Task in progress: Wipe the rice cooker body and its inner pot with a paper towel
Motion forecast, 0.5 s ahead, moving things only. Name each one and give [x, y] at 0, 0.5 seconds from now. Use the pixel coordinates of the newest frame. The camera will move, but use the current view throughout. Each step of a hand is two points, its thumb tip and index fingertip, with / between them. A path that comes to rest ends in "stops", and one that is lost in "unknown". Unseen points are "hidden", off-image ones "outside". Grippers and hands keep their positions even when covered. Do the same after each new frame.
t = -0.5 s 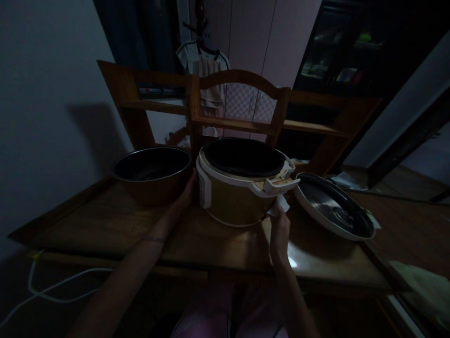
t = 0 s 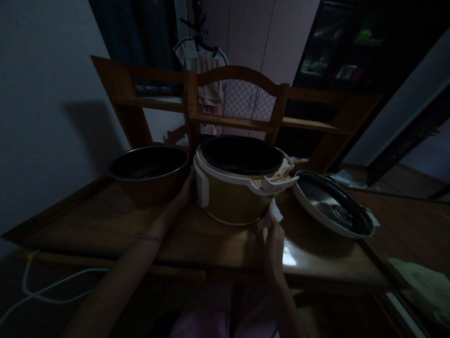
white paper towel: [272, 215] [258, 225]
right hand: [274, 218]/[264, 213] [257, 234]/[252, 225]

